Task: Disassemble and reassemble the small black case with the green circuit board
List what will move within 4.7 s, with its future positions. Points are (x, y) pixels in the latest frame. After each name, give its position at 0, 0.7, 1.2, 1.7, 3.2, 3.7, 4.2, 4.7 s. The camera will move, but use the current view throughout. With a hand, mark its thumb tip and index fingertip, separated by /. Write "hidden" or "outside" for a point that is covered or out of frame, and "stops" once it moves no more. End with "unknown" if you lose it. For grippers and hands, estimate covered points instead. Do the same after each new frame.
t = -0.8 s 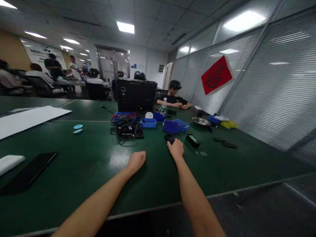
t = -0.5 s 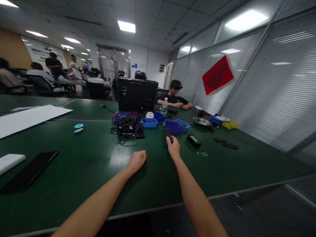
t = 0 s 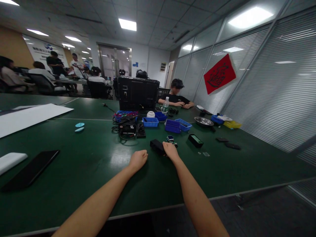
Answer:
small black case: (158, 147) (156, 145) (157, 148) (157, 148) (151, 151) stops
green circuit board: (171, 141) (171, 141) (171, 141) (165, 143) (159, 146) (163, 138) (154, 147) (154, 148)
left hand: (146, 155)/(143, 159) (146, 155)/(143, 159) (147, 155)/(143, 159) (146, 155)/(143, 159) (150, 154)/(144, 142) (149, 157)/(147, 147) stops
right hand: (163, 142)/(162, 149) (158, 145)/(158, 146) (174, 140)/(176, 141) (166, 144)/(170, 142) (162, 150)/(160, 142) (165, 143)/(166, 138) (158, 152)/(157, 145) (158, 153)/(156, 146)

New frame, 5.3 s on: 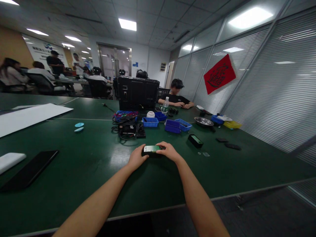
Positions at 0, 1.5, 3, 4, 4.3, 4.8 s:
small black case: (153, 152) (153, 151) (160, 143) (152, 147) (145, 146) (142, 146)
left hand: (147, 156)/(146, 145) (147, 156)/(145, 143) (146, 154)/(145, 144) (148, 151)/(144, 144) (149, 153)/(143, 142) (144, 152)/(139, 143)
right hand: (157, 152)/(155, 146) (153, 152)/(154, 146) (160, 148)/(164, 140) (158, 144)/(156, 143) (149, 149)/(148, 149) (160, 141)/(158, 145)

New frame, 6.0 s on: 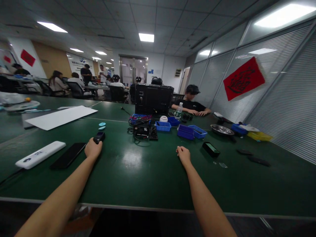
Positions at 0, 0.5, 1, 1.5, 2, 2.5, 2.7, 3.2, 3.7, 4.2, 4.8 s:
small black case: (99, 138) (100, 138) (118, 142) (134, 145) (152, 148) (161, 151) (163, 147) (173, 146) (180, 140) (161, 151) (164, 152)
left hand: (102, 141)/(94, 139) (102, 141)/(94, 138) (119, 145)/(114, 140) (137, 149)/(132, 143) (155, 153)/(149, 144) (163, 162)/(159, 146) (163, 163)/(164, 151) (160, 157)/(161, 151) (160, 157)/(161, 152) (157, 154)/(156, 144) (160, 158)/(164, 150)
right hand: (178, 147)/(177, 151) (178, 147)/(177, 151) (177, 147)/(176, 152) (174, 147)/(173, 152) (169, 148)/(168, 153) (168, 144)/(167, 145) (162, 149)/(166, 142) (172, 147)/(176, 143) (187, 140)/(181, 139) (167, 152)/(164, 153) (174, 149)/(177, 145)

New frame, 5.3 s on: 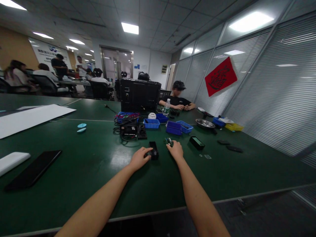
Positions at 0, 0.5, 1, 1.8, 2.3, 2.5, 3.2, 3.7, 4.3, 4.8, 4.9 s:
small black case: (154, 151) (152, 150) (151, 151) (153, 154) (153, 154) (153, 155) (154, 154) (154, 151) (159, 145) (149, 146) (147, 145)
green circuit board: (169, 142) (170, 142) (168, 143) (162, 139) (158, 146) (157, 146) (154, 150) (154, 149) (159, 144) hidden hidden
left hand: (150, 157)/(153, 149) (150, 156)/(152, 150) (148, 155)/(146, 143) (150, 159)/(148, 149) (150, 159)/(148, 149) (150, 158)/(148, 149) (150, 159)/(147, 148) (146, 154)/(144, 144) (145, 153)/(145, 145) (142, 151)/(143, 144) (140, 151)/(142, 144)
right hand: (168, 144)/(172, 141) (169, 142)/(173, 141) (170, 146)/(173, 142) (165, 142)/(163, 139) (162, 150)/(160, 143) (161, 151)/(159, 144) (158, 155)/(155, 147) (155, 154)/(155, 147) (160, 147)/(163, 144) (153, 149)/(151, 146) (148, 152)/(146, 147)

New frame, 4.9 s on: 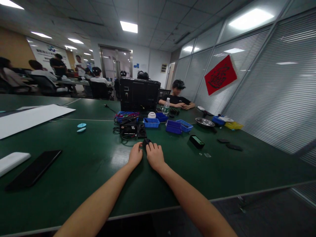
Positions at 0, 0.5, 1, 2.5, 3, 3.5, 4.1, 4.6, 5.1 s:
small black case: (147, 144) (147, 148) (141, 145) (85, 143) (85, 143) (114, 145) (141, 147) (150, 146) (160, 144)
left hand: (140, 150)/(142, 143) (142, 146)/(143, 144) (143, 151)/(141, 142) (91, 146)/(80, 141) (90, 144)/(79, 142) (116, 147)/(110, 142) (143, 150)/(139, 143) (145, 154)/(149, 145) (145, 154)/(149, 148)
right hand: (148, 151)/(146, 146) (154, 147)/(150, 143) (155, 149)/(150, 148) (164, 147)/(160, 147) (163, 147)/(160, 147) (163, 146)/(159, 148) (161, 147)/(158, 148) (150, 148)/(151, 141) (166, 141)/(166, 141)

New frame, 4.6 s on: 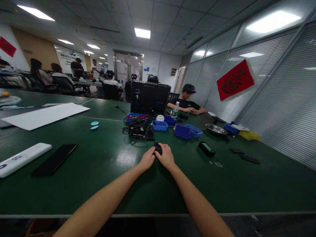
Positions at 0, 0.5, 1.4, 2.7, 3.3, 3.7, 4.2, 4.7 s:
small black case: (158, 149) (168, 148) (178, 147) (182, 139) (162, 158) stops
green circuit board: hidden (166, 150) (177, 146) (179, 148) (179, 148) (178, 144) (175, 146) (175, 146)
left hand: (153, 156)/(157, 147) (152, 157)/(157, 151) (154, 156)/(157, 152) (154, 156)/(157, 152) (160, 161)/(159, 147) (157, 154)/(156, 147) (157, 160)/(156, 147) (157, 161)/(158, 147)
right hand: (158, 151)/(159, 144) (175, 145)/(174, 145) (180, 144)/(181, 145) (183, 141)/(186, 139) (168, 151)/(166, 153) (179, 144)/(178, 143) (176, 147)/(177, 145) (175, 148)/(178, 145)

